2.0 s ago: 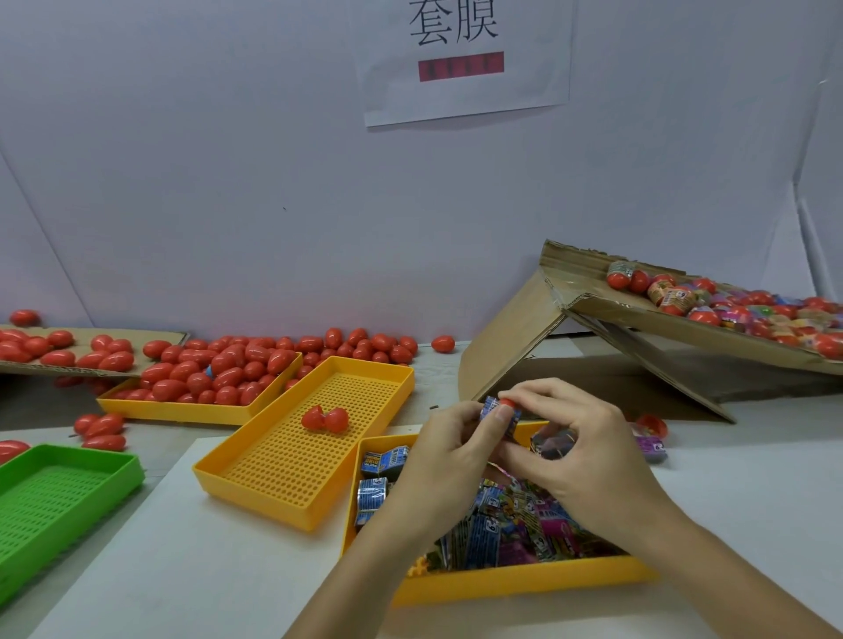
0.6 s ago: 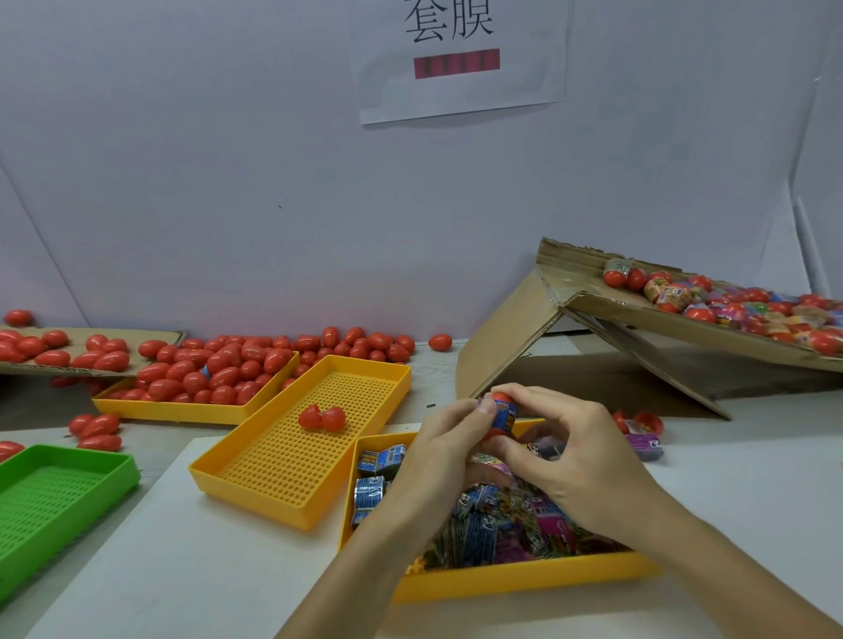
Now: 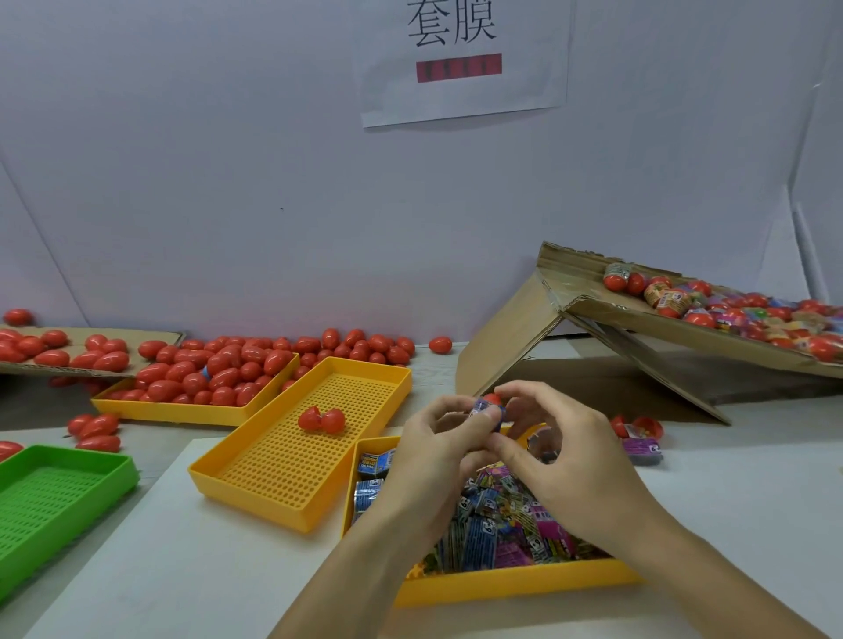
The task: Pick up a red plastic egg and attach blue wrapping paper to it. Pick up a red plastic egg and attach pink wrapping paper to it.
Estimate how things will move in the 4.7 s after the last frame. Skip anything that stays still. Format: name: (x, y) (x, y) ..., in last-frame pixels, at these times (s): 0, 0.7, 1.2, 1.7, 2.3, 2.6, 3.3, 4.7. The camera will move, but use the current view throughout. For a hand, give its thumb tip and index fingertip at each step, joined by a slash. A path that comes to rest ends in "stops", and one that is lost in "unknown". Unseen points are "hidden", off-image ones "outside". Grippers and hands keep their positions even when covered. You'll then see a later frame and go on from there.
red plastic egg: (489, 410) (645, 297) stops
blue wrapper: (485, 412) (653, 292) stops
red plastic egg: (440, 345) (440, 345) (440, 345) (457, 343) (477, 340) (484, 415) (431, 418) (441, 422)
left hand: (498, 412)/(488, 407) (571, 241)/(535, 254) (413, 352)/(412, 344) (443, 348)/(444, 338) (485, 329)/(476, 337) (491, 424)/(486, 395) (422, 409)/(446, 397) (429, 413)/(458, 400)
right hand: (484, 434)/(491, 389) (494, 432)/(488, 390) (484, 453)/(459, 451) (497, 497)/(470, 486) (506, 441)/(491, 438) (509, 435)/(494, 426) (506, 458)/(500, 461) (515, 538)/(532, 518)

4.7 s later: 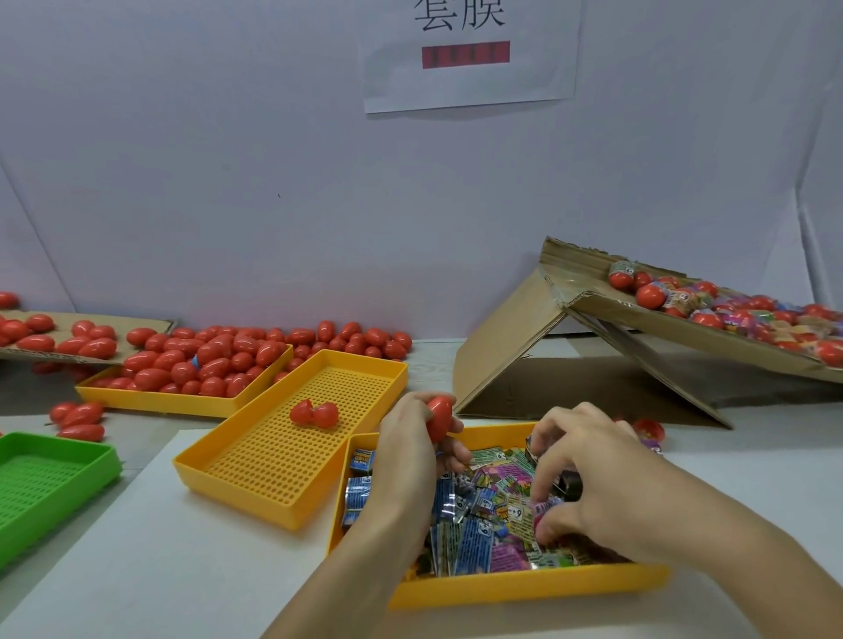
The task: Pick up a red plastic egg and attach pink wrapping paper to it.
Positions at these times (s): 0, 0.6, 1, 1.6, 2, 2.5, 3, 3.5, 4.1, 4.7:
red plastic egg: (439, 418) (467, 431) (465, 438) (454, 430) (450, 427) (467, 444) (465, 439) (463, 439) (443, 424) (454, 429)
pink wrapper: (544, 511) (516, 449) (517, 430) (507, 418) (508, 419) (514, 445) (514, 444) (501, 436) (484, 423) (502, 436)
left hand: (425, 409)/(456, 396) (520, 425)/(511, 430) (517, 433)/(511, 440) (507, 422)/(496, 430) (500, 419)/(494, 428) (514, 441)/(509, 444) (507, 431)/(511, 429) (500, 439)/(502, 418) (482, 418)/(490, 418) (507, 422)/(502, 419)
right hand: (512, 540)/(530, 520) (505, 454)/(508, 379) (512, 435)/(521, 370) (518, 417)/(527, 367) (519, 418)/(521, 366) (514, 428)/(527, 362) (508, 429)/(525, 362) (519, 438)/(526, 360) (511, 429)/(504, 377) (504, 424)/(488, 444)

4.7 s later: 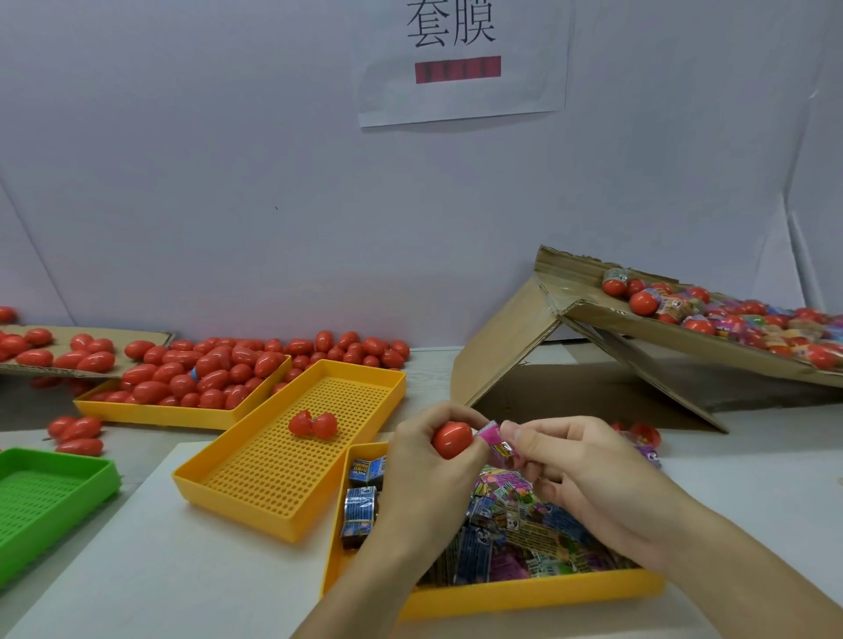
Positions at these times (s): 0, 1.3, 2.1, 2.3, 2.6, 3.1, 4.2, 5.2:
red plastic egg: (452, 439) (480, 430) (489, 434) (489, 431) (491, 430) (501, 437) (501, 440) (496, 433)
pink wrapper: (499, 445) (530, 411) (509, 414) (509, 413) (511, 412) (515, 422) (515, 416) (507, 410)
left hand: (504, 430)/(499, 428) (490, 425)/(494, 422) (518, 445)/(493, 420) (517, 439)/(496, 416) (519, 441)/(499, 417) (528, 451)/(501, 421) (532, 453)/(502, 424) (491, 411)/(495, 408)
right hand: (500, 434)/(485, 453) (536, 397)/(530, 400) (513, 422)/(513, 411) (513, 426)/(514, 404) (515, 428)/(532, 379) (525, 425)/(524, 371) (519, 435)/(514, 380) (504, 437)/(502, 408)

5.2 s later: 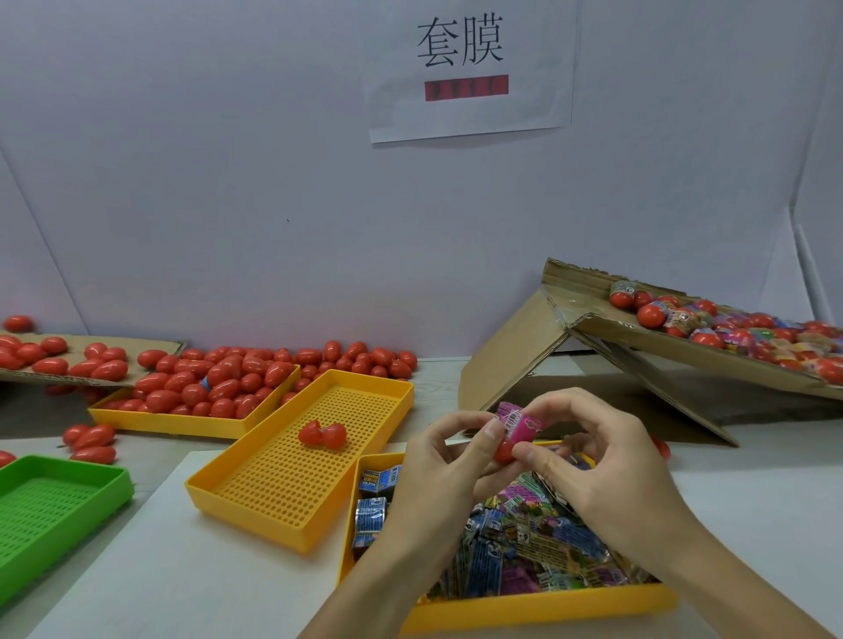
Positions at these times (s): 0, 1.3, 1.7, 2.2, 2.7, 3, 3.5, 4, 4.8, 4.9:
pink wrapper: (518, 423) (530, 443) (523, 447) (515, 442) (507, 429) (510, 431) (497, 445) (497, 446) (512, 439) (512, 437)
left hand: (502, 424)/(505, 421) (539, 468)/(517, 428) (537, 473)/(514, 431) (532, 455)/(524, 428) (514, 437)/(510, 423) (521, 442)/(515, 430) (531, 445)/(538, 449) (533, 445)/(537, 458) (500, 424)/(535, 449) (501, 424)/(533, 443)
right hand: (515, 450)/(513, 421) (543, 432)/(523, 426) (538, 437)/(516, 435) (530, 438)/(514, 436) (495, 477)/(499, 415) (496, 470)/(505, 417) (493, 482)/(485, 425) (501, 483)/(480, 423) (503, 469)/(493, 415) (507, 470)/(497, 410)

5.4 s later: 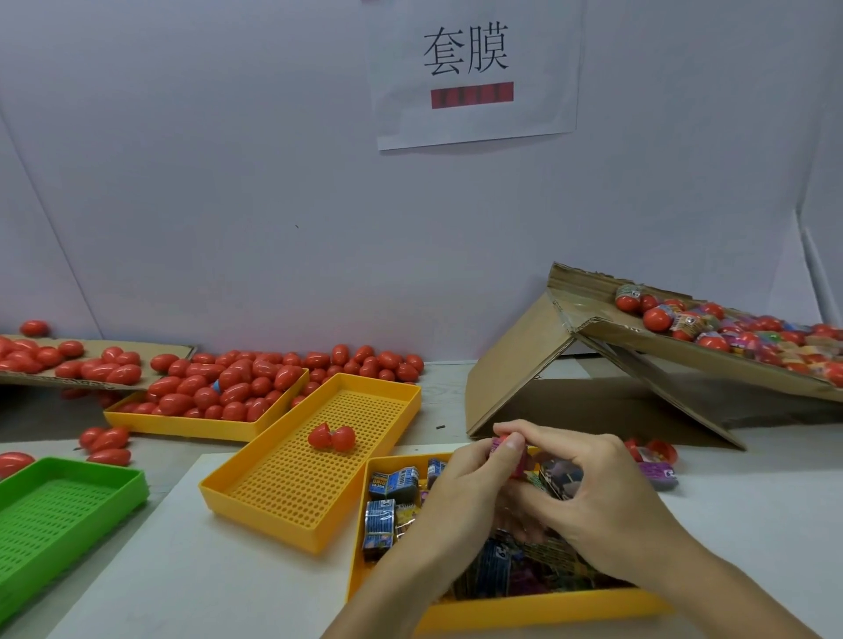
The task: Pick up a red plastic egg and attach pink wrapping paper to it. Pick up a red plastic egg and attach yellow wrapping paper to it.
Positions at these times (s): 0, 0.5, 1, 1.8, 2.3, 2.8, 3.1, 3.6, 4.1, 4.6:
red plastic egg: (512, 457) (515, 451) (521, 450) (458, 433) (638, 316) stops
pink wrapper: (507, 452) (514, 451) (513, 450) (452, 424) (636, 309) stops
red plastic egg: hidden hidden hidden hidden hidden hidden hidden (469, 365) (468, 427) (450, 439)
left hand: (526, 433)/(547, 464) (518, 421)/(551, 457) (535, 444)/(533, 449) (474, 422)/(462, 427) (584, 255)/(561, 268) (407, 356)/(405, 359) (417, 381)/(420, 371) (492, 363)/(474, 365) (485, 436)/(475, 409) (470, 457)/(466, 420)
right hand: (502, 478)/(485, 429) (507, 483)/(491, 422) (505, 474)/(496, 425) (524, 435)/(518, 397) (532, 434)/(523, 396) (515, 461)/(491, 448) (531, 450)/(506, 445) (529, 486)/(524, 497) (511, 558)/(520, 556) (515, 503)/(519, 516)

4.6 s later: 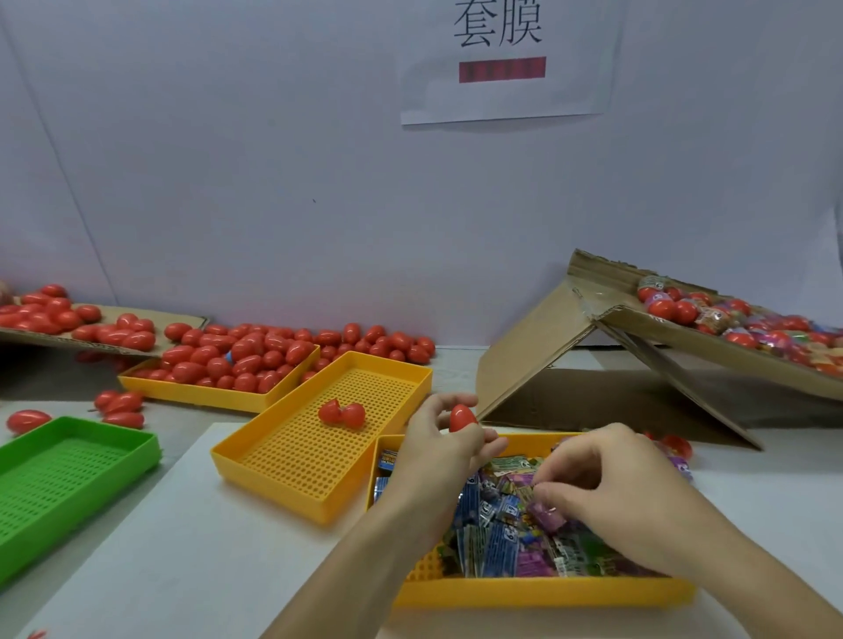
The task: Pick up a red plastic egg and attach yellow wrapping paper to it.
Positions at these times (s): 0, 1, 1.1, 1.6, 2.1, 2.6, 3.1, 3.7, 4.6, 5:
red plastic egg: (462, 420) (479, 457) (477, 455) (480, 455) (483, 455) (479, 450) (476, 444) (475, 447) (498, 439) (509, 436)
yellow wrapper: hidden (550, 435) (546, 437) (547, 436) (535, 436) (532, 447) (522, 437) (524, 440) (542, 432) (567, 412)
left hand: (482, 439)/(480, 403) (542, 440)/(539, 428) (534, 428)/(541, 424) (537, 430)/(543, 446) (532, 447)/(535, 422) (531, 445)/(537, 421) (511, 427)/(520, 431) (509, 426)/(519, 427) (540, 432)/(532, 441) (540, 450)/(516, 413)
right hand: (526, 487)/(530, 501) (561, 420)/(551, 416) (556, 423)/(544, 421) (556, 420)/(535, 421) (544, 427)/(536, 390) (536, 431)/(532, 391) (535, 440)/(533, 392) (538, 442)/(522, 429) (557, 427)/(530, 420) (571, 405)/(566, 397)

